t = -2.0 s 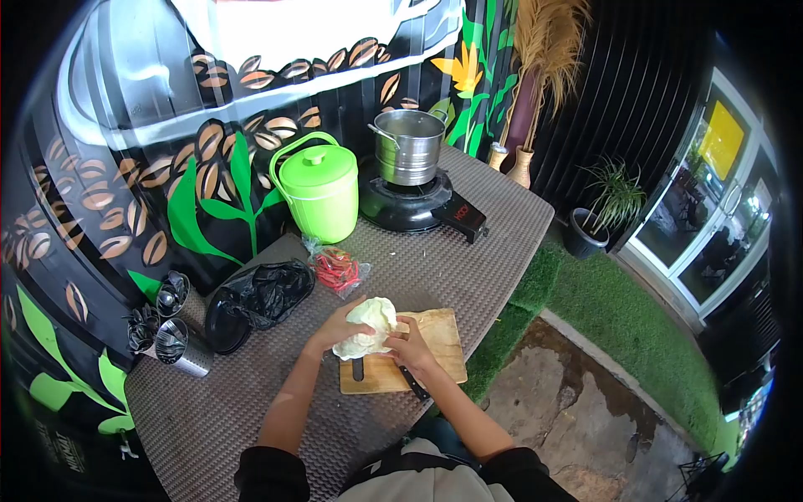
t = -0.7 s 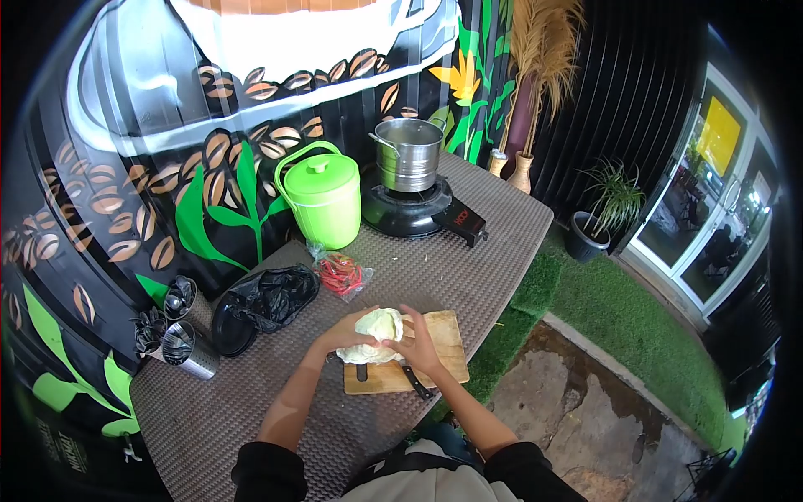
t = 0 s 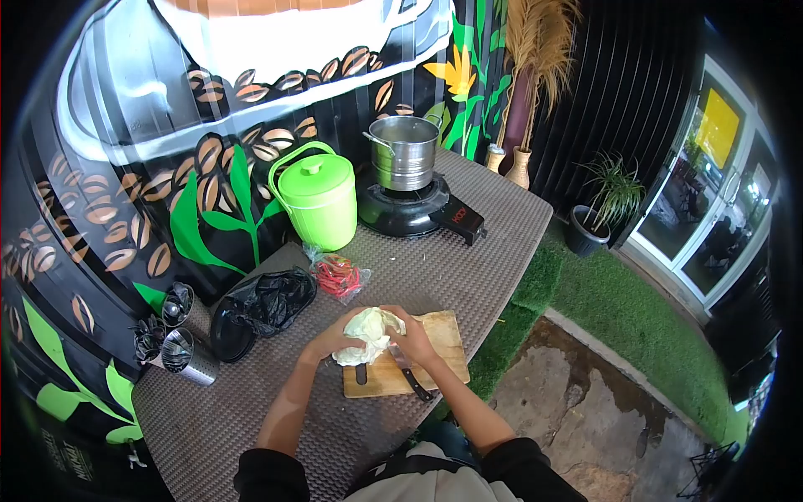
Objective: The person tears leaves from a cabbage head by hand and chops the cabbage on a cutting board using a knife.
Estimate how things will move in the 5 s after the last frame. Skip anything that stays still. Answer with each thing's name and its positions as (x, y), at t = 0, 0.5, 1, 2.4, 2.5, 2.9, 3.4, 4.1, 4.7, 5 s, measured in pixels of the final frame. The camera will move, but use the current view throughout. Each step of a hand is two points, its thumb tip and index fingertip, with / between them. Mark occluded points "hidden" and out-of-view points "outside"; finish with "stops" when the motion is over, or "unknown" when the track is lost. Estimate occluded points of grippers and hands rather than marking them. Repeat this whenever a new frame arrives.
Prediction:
cabbage head: (366, 334) (369, 339) (380, 346) (397, 357) (395, 357) (400, 366) (402, 367) (403, 364) (381, 369) hidden
large cabbage leaf: hidden hidden hidden (393, 329) (391, 329) (394, 333) (394, 331) (402, 329) (385, 341) (388, 349)
left hand: (366, 348)/(373, 312) (362, 360)/(368, 316) (377, 365)/(380, 317) (397, 335)/(370, 301) (389, 336)/(365, 321) (402, 344)/(389, 347) (405, 353)/(400, 338) (397, 355)/(394, 342) (365, 332)/(358, 325) (374, 333)/(366, 324)
right hand: (388, 330)/(386, 310) (395, 333)/(394, 317) (392, 343)/(387, 320) (415, 345)/(408, 328) (413, 340)/(407, 328) (417, 348)/(410, 334) (413, 344)/(410, 330) (407, 336)/(408, 332) (400, 323)/(397, 315) (412, 328)/(400, 313)

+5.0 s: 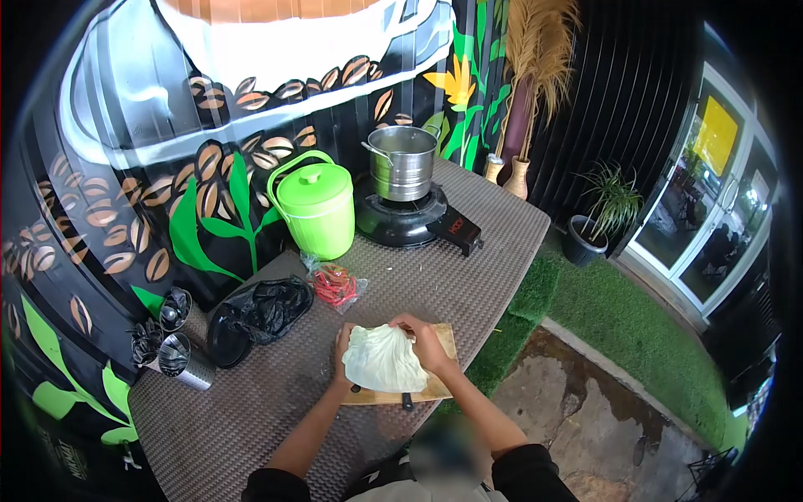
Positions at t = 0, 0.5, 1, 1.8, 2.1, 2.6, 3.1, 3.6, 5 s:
left hand: (369, 342)/(362, 334) (364, 345)/(362, 338) (369, 343)/(361, 341) (364, 354)/(358, 344) (362, 349)/(356, 343) (359, 342)/(354, 344) (364, 345)/(359, 342) (362, 346)/(363, 338) (355, 358)/(364, 339)

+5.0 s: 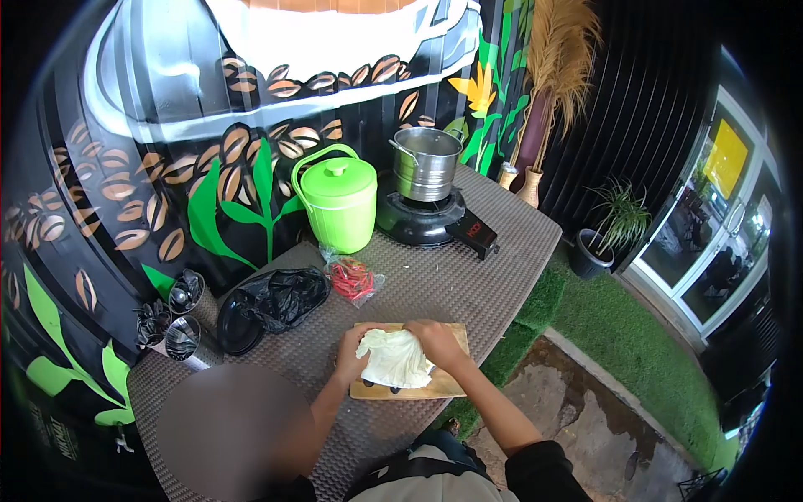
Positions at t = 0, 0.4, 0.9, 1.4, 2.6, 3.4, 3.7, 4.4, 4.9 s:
cabbage head: hidden hidden hidden hidden (398, 374) hidden hidden (406, 367) (405, 358)
large cabbage leaf: (395, 358) (394, 368) (406, 361) (409, 355) (398, 342) (401, 356) (393, 361) (398, 330) (447, 306)
left hand: (374, 351)/(385, 332) (376, 366)/(382, 348) (379, 356)/(382, 344) (376, 363)/(380, 349) (374, 339)/(377, 333) (376, 348)/(372, 338) (368, 344)/(366, 337) (380, 342)/(381, 336) (384, 328)/(386, 329)
right hand: (418, 337)/(409, 328) (411, 346)/(401, 340) (411, 344)/(404, 338) (408, 344)/(395, 341) (399, 336)/(389, 336) (401, 346)/(390, 335) (396, 347)/(391, 334) (406, 321)/(399, 319) (446, 308)/(436, 307)

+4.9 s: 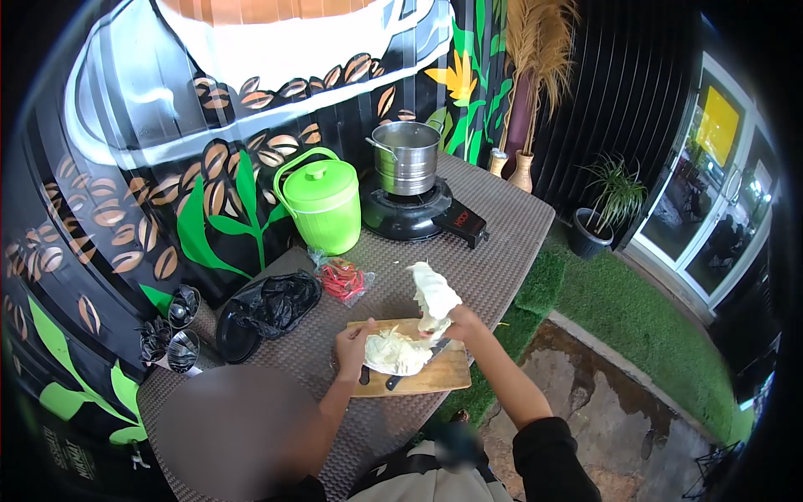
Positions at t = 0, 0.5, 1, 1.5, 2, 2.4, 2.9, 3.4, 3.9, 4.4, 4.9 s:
cabbage head: (395, 354) (391, 354) (346, 320) (315, 333) stops
large cabbage leaf: (434, 299) (443, 311) (414, 333) (388, 338) (383, 341) (388, 346) (400, 362) (390, 379) (385, 387) (384, 393) (382, 395)
black-handled knife: (412, 368) (412, 368) (412, 368) (412, 368) (412, 368) (412, 368) (427, 387) (423, 338) (404, 352) (400, 357) (391, 355)
left hand: (371, 325)/(374, 326) (389, 369)/(378, 335) (317, 307)/(332, 302) (287, 323)/(305, 327) (376, 335)/(359, 304) (377, 335)/(384, 333) (378, 339)/(391, 342) (390, 351)/(385, 335) (390, 362)/(387, 346) (391, 369)/(385, 357) (391, 372)/(384, 359)
right hand: (433, 301)/(423, 300) (435, 317)/(415, 328) (423, 328)/(416, 323) (404, 339)/(403, 320) (396, 352)/(382, 321) (429, 339)/(435, 326) (417, 374)/(422, 371) (440, 360)/(439, 366) (414, 377)/(421, 377) (410, 389)/(419, 389) (406, 385)/(412, 382)

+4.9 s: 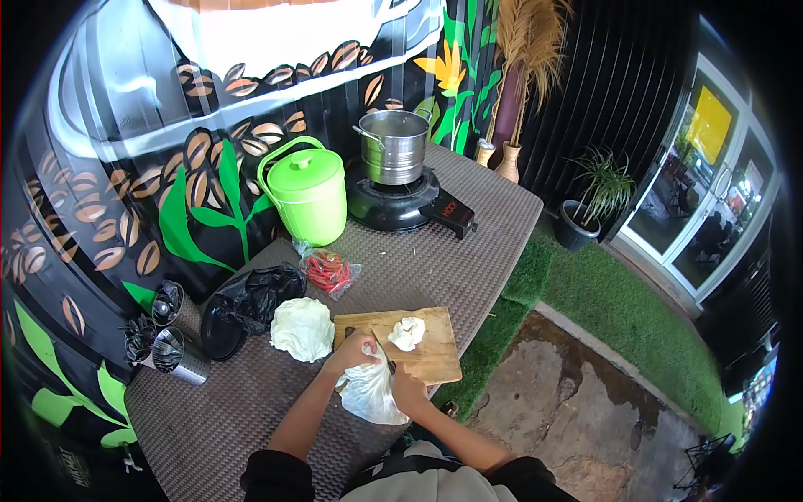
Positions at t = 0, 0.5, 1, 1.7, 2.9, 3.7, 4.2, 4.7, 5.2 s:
large cabbage leaf: (371, 390) (362, 364) (307, 325) stops
black-handled knife: (384, 353) (394, 357) (389, 351) (460, 361) (442, 361) (426, 352) (422, 356) (421, 353) (422, 344)
left hand: (380, 366)/(373, 353) (364, 338)/(361, 329) (286, 313)/(281, 309) (418, 374)/(418, 350) (412, 353)/(411, 346) (412, 353)/(411, 343) (412, 354)/(410, 350) (409, 353)/(407, 351) (409, 351)/(410, 343)
right hand: (396, 380)/(401, 376) (411, 369)/(415, 371) (403, 362)/(409, 367) (451, 367)/(448, 372) (430, 375)/(438, 376) (419, 371)/(430, 373) (419, 374)/(429, 377) (417, 378)/(429, 380) (424, 370)/(434, 371)

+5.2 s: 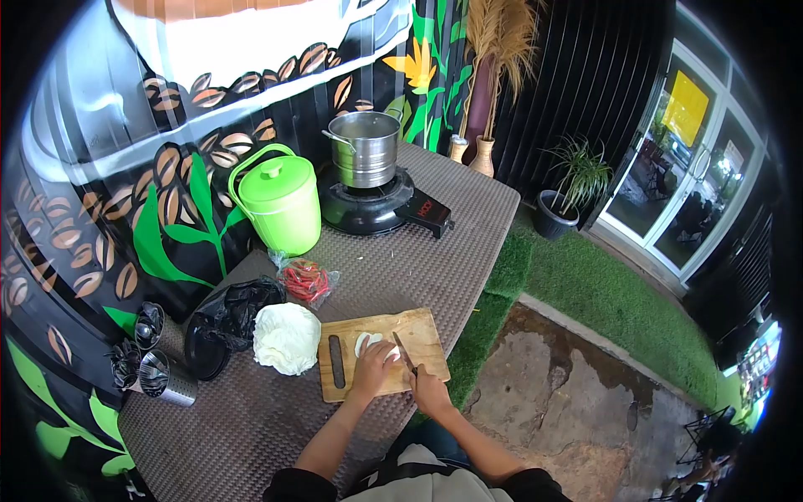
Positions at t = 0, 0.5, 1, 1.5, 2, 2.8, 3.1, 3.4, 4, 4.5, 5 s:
right hand: (411, 375)/(422, 375) (403, 380)/(413, 379) (413, 377)/(419, 372) (403, 373)/(414, 370) (402, 366)/(413, 366) (403, 381)/(410, 376) (403, 375)/(412, 370) (401, 382)/(409, 379) stops

